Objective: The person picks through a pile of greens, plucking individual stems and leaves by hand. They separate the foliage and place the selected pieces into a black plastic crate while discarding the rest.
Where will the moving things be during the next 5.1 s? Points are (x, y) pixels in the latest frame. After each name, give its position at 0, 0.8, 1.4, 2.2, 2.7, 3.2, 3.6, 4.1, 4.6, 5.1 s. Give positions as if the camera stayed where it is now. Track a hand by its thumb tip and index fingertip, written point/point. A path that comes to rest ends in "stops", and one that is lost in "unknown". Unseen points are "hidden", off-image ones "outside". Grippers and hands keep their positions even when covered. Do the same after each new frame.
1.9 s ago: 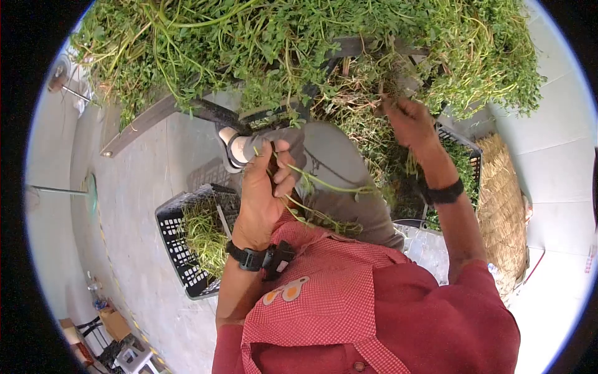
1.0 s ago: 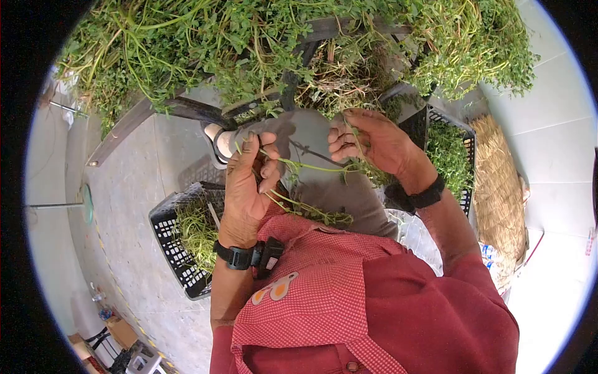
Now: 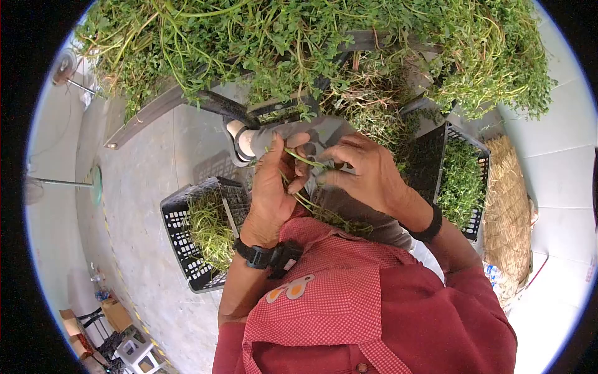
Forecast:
small bunch of green leafy stems: (304, 180) (302, 179) (310, 187) (309, 176) (312, 194) (304, 203) (300, 208) (300, 205) (308, 203) (336, 206)
left hand: (272, 136)/(303, 140) (263, 140)/(293, 144) (254, 143)/(273, 158) (259, 145)/(281, 156) (268, 143)/(280, 170) (260, 137)/(268, 166) (261, 138)/(267, 172) (252, 139)/(260, 171) (268, 140)/(276, 174) (309, 135)/(313, 171)
right hand: (329, 174)/(330, 157) (334, 189)/(323, 191) (353, 200)/(343, 207) (329, 202)/(334, 187) (334, 216)/(332, 215) (346, 188)/(343, 180) (346, 185)/(346, 180) (344, 190)/(339, 190) (351, 178)/(352, 180) (382, 172)/(382, 172)

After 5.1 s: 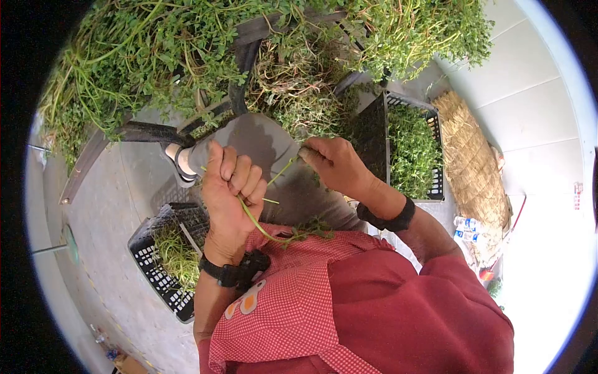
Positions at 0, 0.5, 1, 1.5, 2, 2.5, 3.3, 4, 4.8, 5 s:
small bunch of green leafy stems: (257, 206) (216, 213) (209, 206) (207, 194) (179, 200) (176, 203) (190, 199) (202, 193) hidden hidden
leafy green stem tip: hidden hidden (273, 229) (266, 221) (281, 172) (298, 221) hidden hidden hidden hidden
left hand: (213, 141)/(224, 176) (158, 168)/(169, 195) (156, 169)/(169, 185) (174, 166)/(197, 185) (151, 178)/(181, 205) (143, 184)/(158, 183) (148, 182)/(174, 153) (175, 178)/(211, 169) (165, 245)/(170, 242) (182, 239)/(188, 238)
right hand: (305, 157)/(307, 157) (396, 122)/(397, 105) (254, 225)/(255, 216) (248, 208)/(251, 210) (259, 153)/(255, 157) (300, 231)/(295, 222) (261, 216)/(246, 198) (227, 190)/(231, 183) outside outside

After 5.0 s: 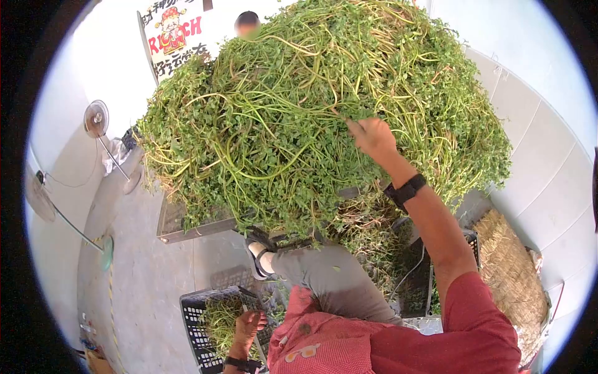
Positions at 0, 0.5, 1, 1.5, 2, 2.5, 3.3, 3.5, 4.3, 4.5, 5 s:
pale pinkish bare stalk: (348, 118) (348, 182) (324, 241) (296, 258) (301, 263) (348, 267) (398, 299) (398, 290) hidden hidden hidden
left hand: (258, 313)/(262, 314) (280, 296)/(284, 293) (323, 235)/(330, 228) (300, 254)/(307, 254) (302, 258)/(308, 260) (347, 266)/(348, 267) (357, 282)/(359, 283) (357, 279)/(359, 281) (362, 274)/(363, 276) (360, 276)/(361, 278) (344, 279)/(347, 283)
right hand: (346, 124)/(358, 136) (364, 201)/(368, 217) (341, 253)/(346, 261) (335, 255)/(330, 259) (329, 259)/(324, 260) (370, 252)/(357, 263) (394, 292)/(392, 290) (390, 281)/(392, 286) (358, 245)/(357, 246) (327, 181)/(323, 171) (180, 139)/(164, 89)

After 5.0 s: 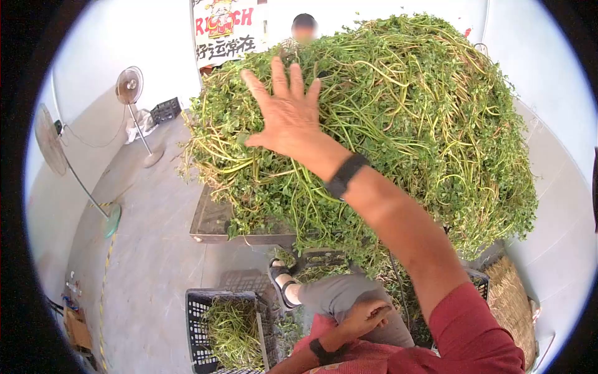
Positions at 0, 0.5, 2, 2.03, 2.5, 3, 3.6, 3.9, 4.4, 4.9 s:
large tangled bundle of greens: (294, 131) (307, 121) (373, 221) (369, 218) (319, 204) (400, 148) (395, 153) (373, 146) (358, 171) (358, 171)
left hand: (389, 309)/(388, 313) (384, 309)/(386, 308) (323, 240)/(337, 238) (324, 243)/(339, 240) (261, 322)/(271, 308) (315, 230)/(294, 201) (334, 191)/(315, 168) (332, 200)/(317, 168) (321, 228)/(314, 202) (338, 231)/(333, 210)
right hand: (255, 136)/(252, 71) (294, 127)/(280, 102) (397, 210)/(411, 150) (390, 215)/(399, 157) (383, 271)/(379, 257) (446, 83)/(445, 70) (421, 110)/(427, 69) (362, 141)/(355, 113) (360, 143)/(357, 115) (383, 158)/(374, 133)

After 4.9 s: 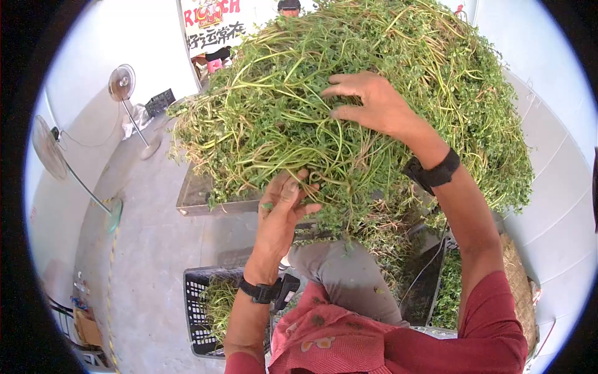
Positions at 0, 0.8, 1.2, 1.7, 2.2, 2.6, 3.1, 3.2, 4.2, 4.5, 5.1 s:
leafy sprig with pinkish base: hidden (364, 149) (364, 149) (364, 149) (371, 129) (400, 129) (416, 134) (420, 139) (416, 252) (417, 237) hidden
left hand: (291, 187)/(294, 171) (312, 229)/(312, 219) (325, 236)/(325, 225) (322, 211)/(335, 210) (334, 223)/(352, 226) (341, 233)/(329, 203) (339, 198)/(328, 158) (337, 181)/(328, 141) (348, 266)/(351, 247) (324, 269)/(323, 255) (316, 248)/(320, 241)
right hand: (336, 116)/(326, 93) (349, 221)/(355, 209) (368, 225)/(368, 214) (370, 222)/(358, 206) (387, 158)/(384, 149) (443, 144)/(432, 136) (468, 144)/(456, 141) (474, 152)/(464, 148) (457, 210)/(446, 215) (455, 208)/(448, 211) (358, 221)/(357, 211)

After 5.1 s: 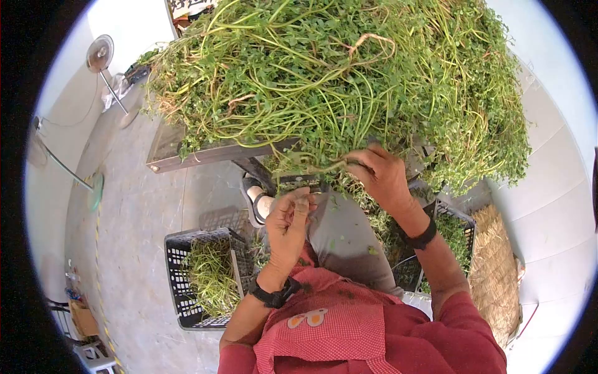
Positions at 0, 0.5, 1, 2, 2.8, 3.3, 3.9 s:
long branching green stem: (348, 140) (354, 164) (357, 199) (363, 237) (357, 246) (351, 251) (339, 253)
left hand: (304, 200)/(308, 191) (295, 195)/(298, 189) (314, 209)/(316, 206) (304, 226)/(303, 224) (355, 238)/(358, 230) (349, 244)/(353, 232) (344, 254)/(351, 250)
right hand: (353, 169)/(352, 156) (391, 178)/(387, 168) (396, 198)/(390, 188) (404, 228)/(395, 224) (394, 237)/(387, 232) (379, 257)/(374, 251) (364, 256)/(359, 247)

